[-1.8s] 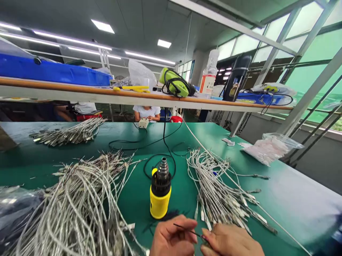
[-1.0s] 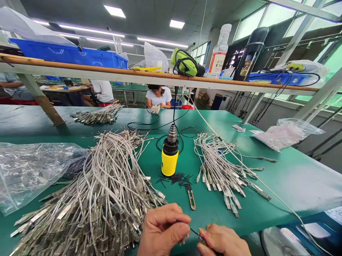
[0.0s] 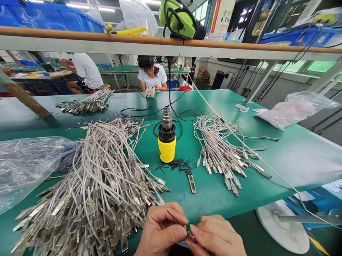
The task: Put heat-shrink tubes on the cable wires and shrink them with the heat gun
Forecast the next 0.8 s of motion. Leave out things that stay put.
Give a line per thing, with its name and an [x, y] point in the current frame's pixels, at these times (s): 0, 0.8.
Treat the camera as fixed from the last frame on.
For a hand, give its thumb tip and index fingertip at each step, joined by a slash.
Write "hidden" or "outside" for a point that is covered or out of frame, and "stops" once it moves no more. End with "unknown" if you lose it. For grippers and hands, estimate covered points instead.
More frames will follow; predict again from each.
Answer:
silver braided USB cable: [191, 235] [188, 216]
black heat-shrink tube: [174, 218] [177, 203]
left hand: [184, 231]/[186, 227] [184, 216]/[187, 217]
right hand: [190, 233]/[186, 235] [185, 220]/[181, 206]

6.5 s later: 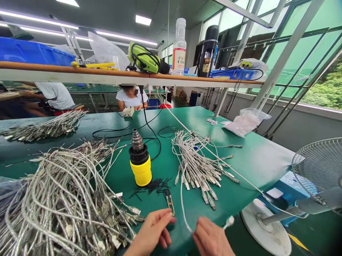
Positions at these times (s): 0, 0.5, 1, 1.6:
silver braided USB cable: [186, 223] [181, 223] [174, 223] [158, 253]
right hand: [194, 231]/[195, 243] [188, 199]/[180, 198] [172, 210]/[168, 218] outside

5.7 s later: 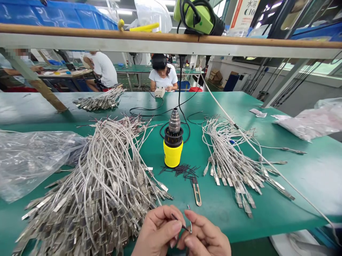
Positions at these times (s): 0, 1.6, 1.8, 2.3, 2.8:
silver braided USB cable: [190, 230] [181, 245] [180, 240] stops
black heat-shrink tube: [182, 225] hidden hidden [168, 235] [173, 232]
right hand: [187, 238]/[186, 213] outside/[171, 224] [176, 246]/[174, 242] [178, 243]/outside [179, 241]/outside

